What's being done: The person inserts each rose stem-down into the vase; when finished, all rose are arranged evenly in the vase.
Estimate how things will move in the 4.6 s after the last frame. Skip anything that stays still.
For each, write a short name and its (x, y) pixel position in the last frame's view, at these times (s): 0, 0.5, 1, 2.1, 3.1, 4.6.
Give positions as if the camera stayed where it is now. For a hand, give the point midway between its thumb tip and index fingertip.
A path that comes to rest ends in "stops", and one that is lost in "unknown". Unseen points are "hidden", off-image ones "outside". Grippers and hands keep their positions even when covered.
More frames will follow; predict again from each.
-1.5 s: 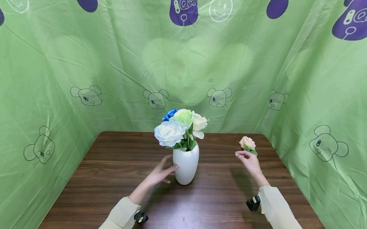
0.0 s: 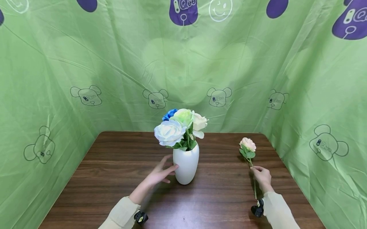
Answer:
peach rose with green stem: (249, 158) (241, 150) (234, 136) (244, 108) (196, 117) (204, 132)
right hand: (253, 169) (239, 163) (230, 155) (222, 129) (194, 142) (195, 150)

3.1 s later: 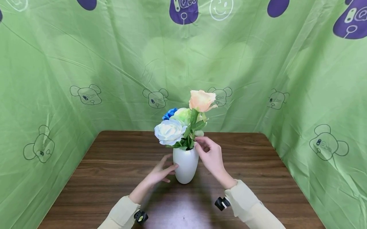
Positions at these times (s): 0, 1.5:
peach rose with green stem: (196, 117) (204, 132)
right hand: (194, 142) (195, 150)

